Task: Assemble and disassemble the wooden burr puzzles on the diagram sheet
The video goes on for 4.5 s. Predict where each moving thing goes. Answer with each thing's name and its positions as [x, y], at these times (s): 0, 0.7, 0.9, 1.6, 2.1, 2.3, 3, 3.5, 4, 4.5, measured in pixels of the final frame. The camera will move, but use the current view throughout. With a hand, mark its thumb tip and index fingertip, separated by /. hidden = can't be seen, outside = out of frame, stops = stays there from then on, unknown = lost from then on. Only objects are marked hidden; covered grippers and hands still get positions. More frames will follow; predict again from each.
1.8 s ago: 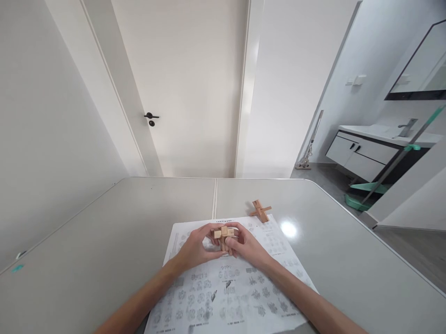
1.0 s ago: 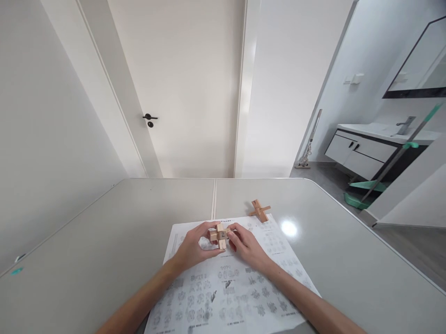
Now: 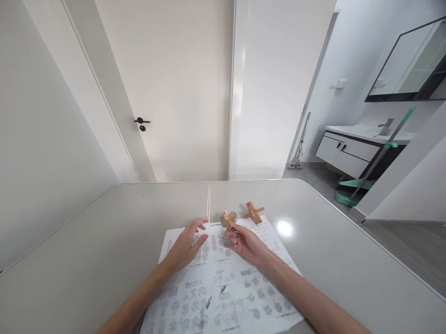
small light wooden burr puzzle: [229, 220] [240, 217] stops
brown wooden cross puzzle: [254, 212] [254, 212] [254, 212] [254, 210] [252, 205] [234, 218] [213, 239] [213, 241] [213, 244] [214, 236]
left hand: [205, 235]/[209, 220] [205, 236]/[205, 227] [199, 232]/[198, 224] [187, 224]/[186, 218] [192, 226]/[193, 221] [205, 235]/[205, 223] [219, 258]/[216, 227] [220, 263]/[216, 230] [220, 266]/[218, 228] [218, 254]/[219, 233]
right hand: [231, 223]/[231, 230] [228, 229]/[231, 235] [228, 228]/[231, 235] [256, 207]/[251, 219] [248, 211]/[244, 222] [231, 227]/[233, 241] [224, 242]/[229, 249] [224, 235]/[229, 247] stops

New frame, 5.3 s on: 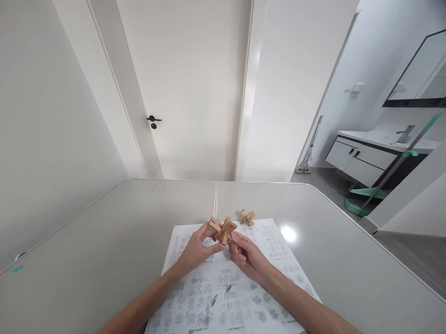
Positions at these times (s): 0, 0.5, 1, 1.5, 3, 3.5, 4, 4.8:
brown notched wooden slat: hidden hidden hidden [222, 237] [196, 226] stops
brown notched wooden slat: hidden hidden hidden [228, 216] [219, 235] [214, 234] [218, 234] [219, 231]
brown slotted wooden slat: hidden hidden hidden [235, 221] [219, 235] [221, 243] [228, 239] [230, 235]
left hand: [226, 245]/[224, 230] [224, 239]/[217, 242] [222, 244]/[218, 244] [218, 238]/[216, 239] [211, 225]/[208, 240] [213, 228]/[212, 244] [213, 224]/[211, 239] [212, 224]/[211, 238]
right hand: [233, 233]/[231, 244] [235, 230]/[235, 240] [236, 229]/[235, 239] [242, 224]/[240, 233] [233, 235]/[224, 231] [228, 247]/[221, 234] [232, 237]/[225, 231] [235, 231]/[229, 230]

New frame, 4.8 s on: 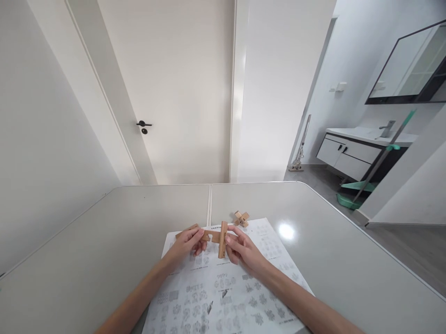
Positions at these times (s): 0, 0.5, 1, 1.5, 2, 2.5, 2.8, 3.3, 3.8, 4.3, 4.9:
brown slotted wooden slat: [223, 239] [224, 238] [229, 240] [234, 230] [222, 250] [223, 252] [219, 255] [214, 251] [206, 246] [199, 242] [192, 229]
left hand: [205, 229]/[205, 244] [208, 233]/[203, 249] [207, 232]/[202, 246] [200, 226]/[196, 241] [209, 241]/[199, 250] [214, 245]/[209, 244] [224, 262]/[217, 254] [219, 254]/[220, 232] [212, 246]/[223, 238] [203, 243]/[212, 230] [191, 234]/[194, 222]
right hand: [228, 236]/[223, 234] [229, 234]/[226, 238] [229, 234]/[229, 240] [235, 228]/[237, 231] [229, 248]/[222, 235] [228, 244]/[222, 233] [228, 243]/[223, 238] [227, 250]/[223, 236] [227, 250]/[223, 238] [227, 250]/[222, 239] [229, 247]/[222, 238]

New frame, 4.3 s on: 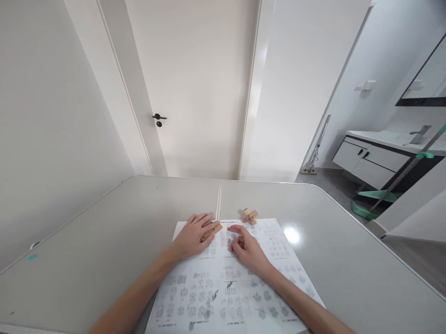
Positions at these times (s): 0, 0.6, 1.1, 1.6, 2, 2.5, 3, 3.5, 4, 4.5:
small light wooden burr puzzle: [249, 216] [249, 216] [249, 218] [248, 218] [241, 215] [227, 228] [226, 230] [226, 230] [228, 236] [231, 244]
brown slotted wooden slat: [211, 232] [203, 220] stops
left hand: [212, 235]/[222, 224] [201, 225]/[203, 215] [201, 226]/[202, 219] [211, 227]/[210, 217] [219, 228]/[220, 224] [227, 237]/[230, 220] [227, 243]/[229, 221] [228, 242]/[229, 221] [231, 250]/[232, 221] [233, 267]/[237, 232]
right hand: [235, 244]/[231, 233] [238, 241]/[231, 231] [249, 227]/[246, 218] [247, 224]/[244, 223] [245, 225]/[239, 226] [236, 238]/[232, 231] [234, 237]/[230, 233] [235, 234]/[231, 231] [235, 241]/[234, 247] [234, 251]/[232, 255]

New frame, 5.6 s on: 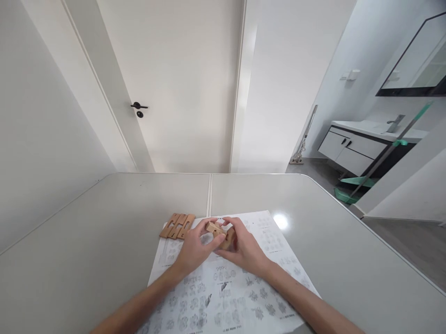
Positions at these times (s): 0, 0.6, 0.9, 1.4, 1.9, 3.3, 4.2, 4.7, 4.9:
small light wooden burr puzzle: [221, 233] [215, 225] [220, 231] [226, 234] [233, 245] [227, 241] [222, 241] [207, 230] [199, 227]
left hand: [222, 234]/[220, 221] [214, 223]/[213, 214] [225, 242]/[219, 218] [222, 245]/[219, 220] [225, 259]/[228, 233] [231, 257]/[231, 232] [230, 257]/[229, 228] [214, 243]/[214, 218] [207, 239]/[207, 215]
right hand: [219, 250]/[222, 222] [225, 240]/[224, 238] [226, 237]/[223, 230] [237, 218]/[236, 227] [240, 226]/[252, 242] [230, 229]/[229, 230] [231, 228]/[228, 227] stops

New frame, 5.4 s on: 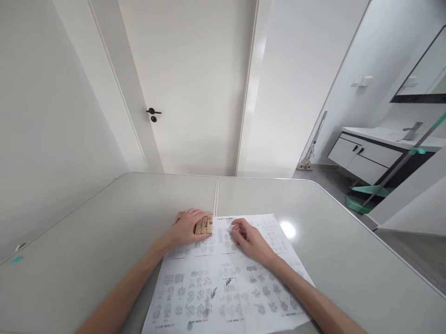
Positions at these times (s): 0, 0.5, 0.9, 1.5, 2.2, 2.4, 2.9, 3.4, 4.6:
brown notched wooden slat: [178, 217] [178, 217] [178, 217] [177, 230] [176, 231] [178, 231] [175, 233] [172, 233] [171, 227]
brown notched wooden slat: [186, 222] [186, 222] [186, 222] [183, 227] [182, 228] [183, 227] [182, 229] [179, 231] [178, 225]
brown slotted wooden slat: [193, 222] [193, 222] [193, 222] [193, 222] [193, 222] [193, 222] [188, 228] [187, 230] [186, 226]
left hand: [211, 235]/[214, 217] [205, 230]/[206, 211] [182, 204]/[182, 201] [192, 212]/[190, 212] [191, 211]/[189, 214] [190, 211]/[189, 214] [189, 209]/[188, 219] [187, 218]/[187, 213] [185, 237]/[186, 214]
right hand: [234, 230]/[232, 228] [233, 233]/[232, 235] [232, 233]/[231, 238] stops

